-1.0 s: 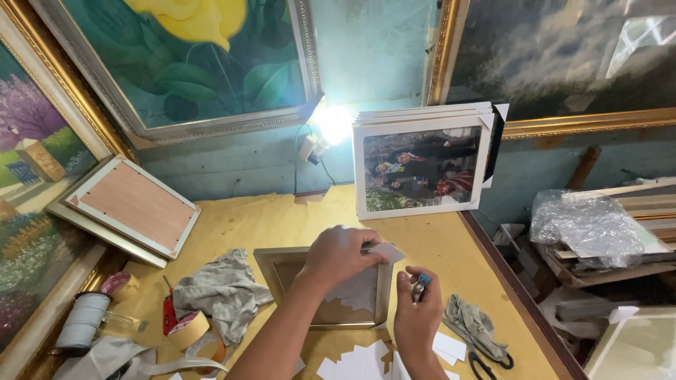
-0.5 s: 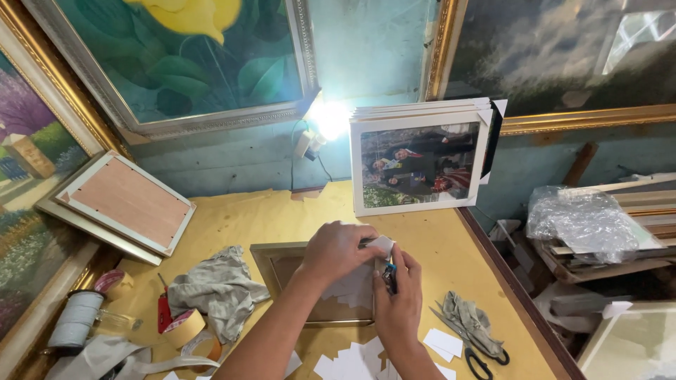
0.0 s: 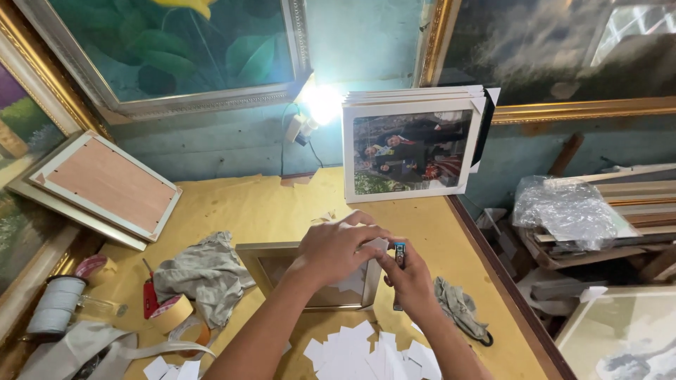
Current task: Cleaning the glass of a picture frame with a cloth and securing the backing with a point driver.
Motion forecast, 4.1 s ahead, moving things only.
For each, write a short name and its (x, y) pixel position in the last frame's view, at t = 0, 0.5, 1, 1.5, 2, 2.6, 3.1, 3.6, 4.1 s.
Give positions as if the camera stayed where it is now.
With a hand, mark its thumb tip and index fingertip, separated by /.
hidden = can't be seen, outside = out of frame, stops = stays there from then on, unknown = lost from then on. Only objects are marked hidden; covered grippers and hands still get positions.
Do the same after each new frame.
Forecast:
small gold-edged picture frame: (311, 277) (301, 304) (305, 357) (310, 377) (308, 378) (285, 344) (299, 300) (307, 284) (307, 281)
blue and metal stapler: (399, 264) (422, 317) (418, 338) outside outside (411, 343) (405, 280) (405, 261) (382, 287)
white paper corner protector: (377, 246) (389, 286) (397, 372) outside outside (365, 357) (366, 294) (371, 269) (363, 263)
left hand: (382, 246)/(389, 239) (390, 294)/(386, 284) (379, 370)/(391, 364) outside outside (366, 369)/(367, 343) (364, 295)/(351, 294) (372, 266)/(355, 264) (362, 263)/(356, 242)
right hand: (378, 250)/(382, 252) (406, 279)/(401, 279) (414, 357)/(416, 337) outside/(398, 363) outside/(397, 374) (383, 359)/(374, 325) (384, 291)/(377, 285) (383, 261)/(385, 267) (367, 273)/(367, 252)

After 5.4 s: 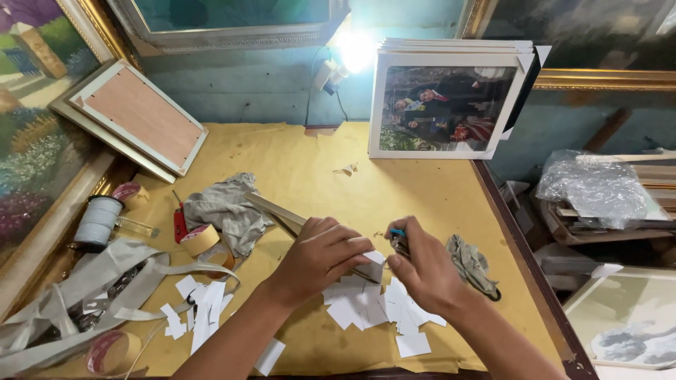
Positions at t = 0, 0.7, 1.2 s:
small gold-edged picture frame: (314, 236) (299, 243) (297, 242)
blue and metal stapler: (399, 241) (369, 262) (391, 248)
white paper corner protector: (373, 260) (363, 276) (363, 279)
left hand: (368, 258)/(375, 244) (355, 274)/(358, 266) (356, 278)/(357, 271)
right hand: (389, 259)/(389, 240) (357, 280)/(353, 250) (387, 262)/(372, 238)

